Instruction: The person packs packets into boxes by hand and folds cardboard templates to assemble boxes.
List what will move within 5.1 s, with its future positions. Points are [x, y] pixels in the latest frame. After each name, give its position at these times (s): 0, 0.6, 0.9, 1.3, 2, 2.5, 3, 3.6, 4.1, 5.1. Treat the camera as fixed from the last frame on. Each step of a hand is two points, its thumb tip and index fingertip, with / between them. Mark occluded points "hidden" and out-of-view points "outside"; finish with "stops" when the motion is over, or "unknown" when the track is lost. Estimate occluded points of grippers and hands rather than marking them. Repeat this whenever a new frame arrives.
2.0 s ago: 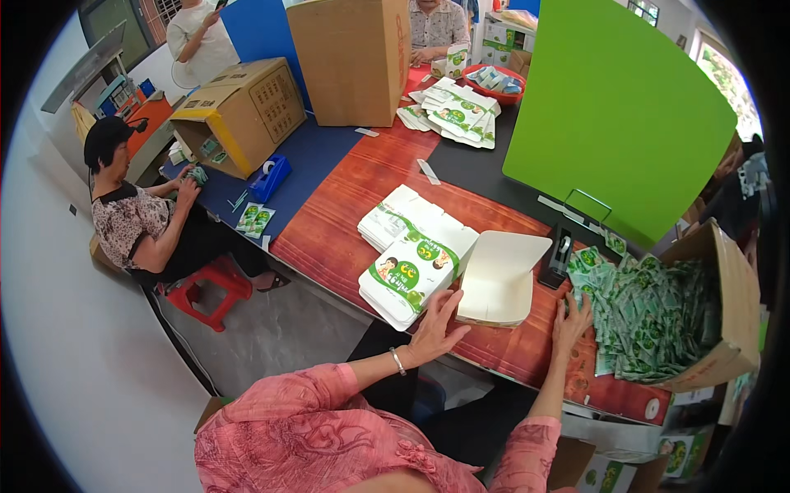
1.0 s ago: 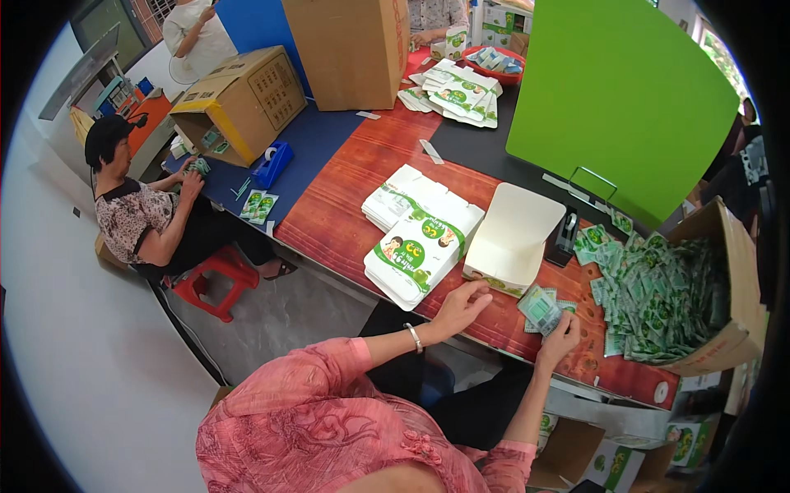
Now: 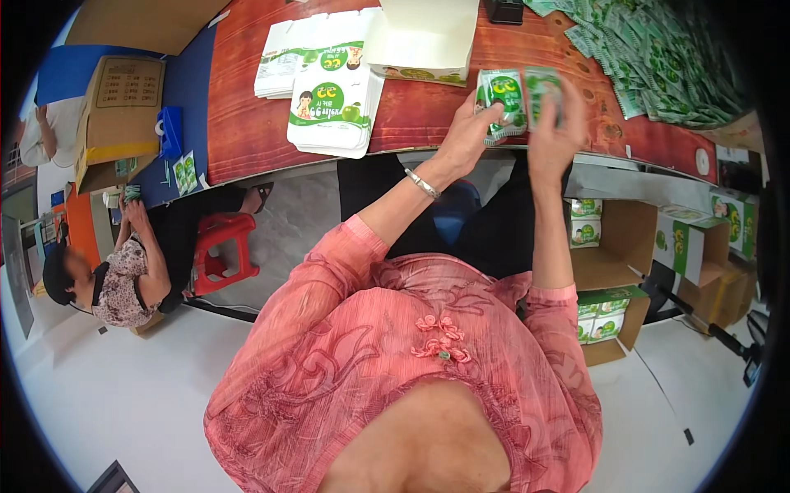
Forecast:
thick stack of green packets: [504, 104] [483, 106] [487, 115] [482, 120] [483, 124] [458, 128] [466, 120] [452, 124] [484, 113] [470, 117]
green packet: hidden hidden hidden hidden [502, 76] [498, 84] [503, 100] [491, 102] hidden hidden
left hand: [503, 105]/[505, 92] [498, 97]/[495, 84] [490, 96]/[504, 101] [486, 98]/[498, 105] [483, 107]/[488, 96] [456, 102]/[463, 102] [464, 93]/[467, 89] [466, 108]/[449, 87] [499, 113]/[472, 80] [490, 104]/[471, 86]
right hand: [547, 98]/[556, 82] [524, 102]/[510, 86] [614, 78]/[619, 61] [599, 86]/[595, 71] [510, 112]/[511, 85] [511, 107]/[506, 92] [506, 112]/[514, 96] [501, 112]/[501, 97] [503, 125]/[499, 108] [536, 97]/[546, 80]

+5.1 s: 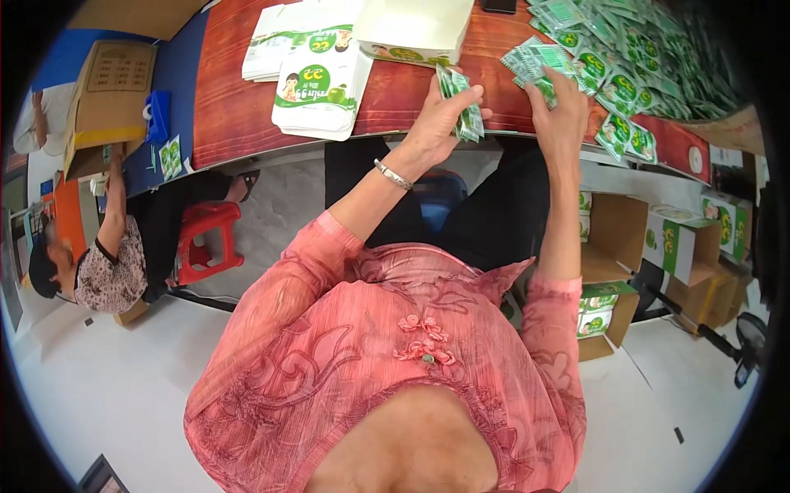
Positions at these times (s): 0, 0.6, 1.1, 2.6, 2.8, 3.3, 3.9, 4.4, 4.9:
thick stack of green packets: [460, 104] [474, 103] [463, 105] [442, 113] [437, 103] [457, 103] [462, 99] [466, 101] [479, 96]
left hand: [481, 89]/[463, 73] [480, 78]/[484, 76] [475, 87]/[472, 81] [452, 90]/[449, 79] [448, 92]/[446, 76] [468, 92]/[462, 79] [470, 89]/[465, 73] [480, 91]/[468, 72] [493, 106]/[495, 81]
right hand: [530, 85]/[542, 69] [527, 106]/[522, 100] [519, 74]/[527, 64] [466, 120]/[460, 114] [465, 126]/[452, 107] [526, 97]/[532, 81] [482, 122]/[477, 111] [546, 94]/[552, 82] [512, 118]/[505, 103]

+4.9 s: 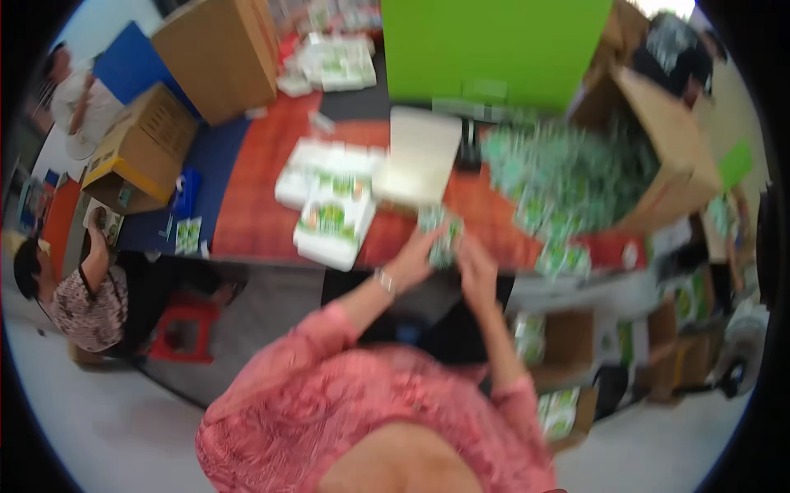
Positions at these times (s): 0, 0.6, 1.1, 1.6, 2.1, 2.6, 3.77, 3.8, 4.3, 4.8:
thick stack of green packets: [439, 237] [449, 242] [443, 240] [452, 241] [455, 242] [466, 238] stops
left hand: [449, 244]/[451, 224] [458, 236]/[455, 224] [455, 232]/[450, 220] [465, 238]/[459, 222] [469, 241]/[453, 218] [478, 238]/[462, 214] stops
right hand: [463, 251]/[458, 241] [512, 224]/[518, 217] [510, 234]/[513, 224] [482, 253]/[484, 234] [541, 226]/[559, 223] [480, 253]/[485, 237] [501, 244]/[514, 236] [517, 246]/[530, 242] [488, 249]/[492, 251] [521, 252]/[526, 240]

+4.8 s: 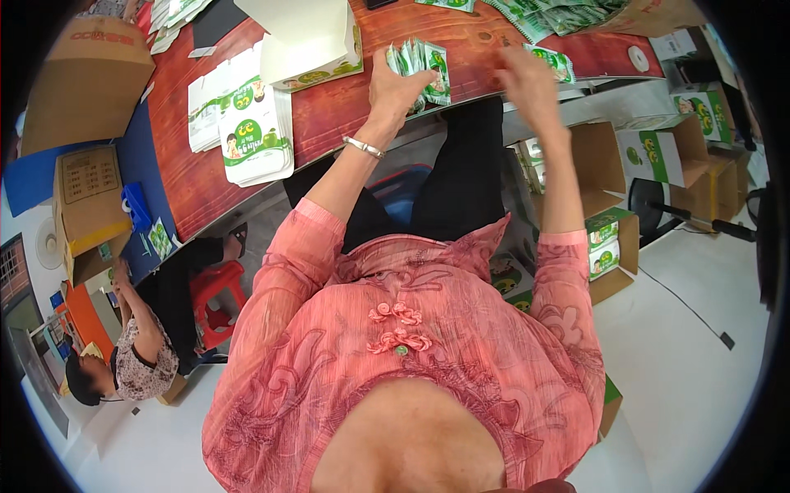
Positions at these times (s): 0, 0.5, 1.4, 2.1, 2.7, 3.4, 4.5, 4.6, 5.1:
thick stack of green packets: [420, 73] [421, 70] [428, 68] [430, 73] [437, 73] [431, 77] [439, 76] [433, 73] [435, 69]
right hand: [497, 73]/[498, 57] [466, 46]/[471, 54] [424, 50]/[440, 74] [444, 11]/outside [470, 58]/[479, 62] [452, 89]/[454, 82] [478, 34]/[483, 32] [481, 48]/[487, 49] [461, 75]/[462, 66]

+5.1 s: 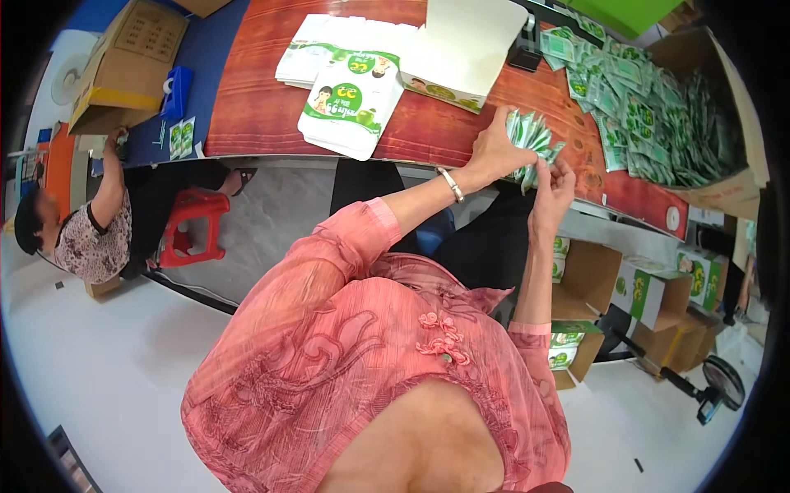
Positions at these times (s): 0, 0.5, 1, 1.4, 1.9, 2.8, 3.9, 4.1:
open white and green carton: [459, 55] [459, 55] [459, 55] [459, 55] [459, 55] [483, 60] stops
thick stack of green packets: [531, 145] [474, 46] [473, 56] [483, 55] [476, 64] [477, 62] [481, 73] [484, 76]
left hand: [534, 156]/[508, 111] [485, 30]/[455, 18] [485, 40]/[480, 40] [490, 43]/[485, 46] [484, 46]/[473, 47] [468, 49]/[463, 44] [444, 72]/[436, 60] [439, 78]/[437, 61]
right hand: [547, 162]/[549, 155] [497, 41]/[495, 31] [481, 39]/[482, 46] [478, 52]/[498, 57] [482, 49]/[493, 49] [484, 64]/[482, 59] [452, 80]/[448, 58] [450, 85]/[445, 59]

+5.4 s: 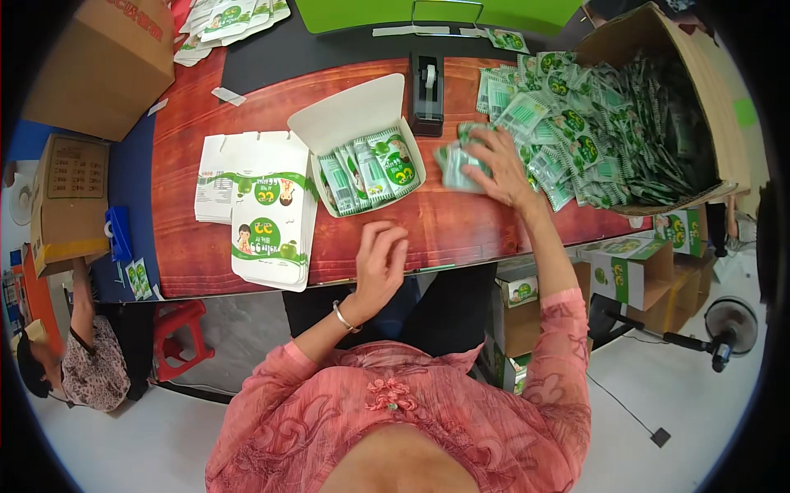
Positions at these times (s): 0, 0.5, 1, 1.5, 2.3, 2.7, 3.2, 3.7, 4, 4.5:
small stack of green packets: [506, 39] [504, 39] [479, 67] [428, 246] [405, 252] [402, 259] [408, 260] [413, 246] [409, 255] [415, 246]
green packet: [462, 170] [486, 242] [486, 242] [486, 242] [413, 235] hidden hidden hidden hidden hidden
left hand: [402, 245]/[398, 229] [451, 240]/[449, 205] [444, 223]/[440, 198] [424, 194]/[441, 200] [418, 224]/[421, 204] [418, 222]/[407, 194] [416, 218]/[411, 198] [418, 213]/[412, 195] [420, 224]/[413, 202] [422, 209]/[415, 194]
right hand: [466, 168]/[465, 146] [481, 46]/[493, 34] [484, 74]/[483, 70] [452, 252]/[452, 244] [436, 236]/[443, 229] [472, 203]/[481, 191] [475, 189]/[496, 189] [440, 223]/[448, 218] [467, 141]/[477, 134] [454, 232]/[448, 226]

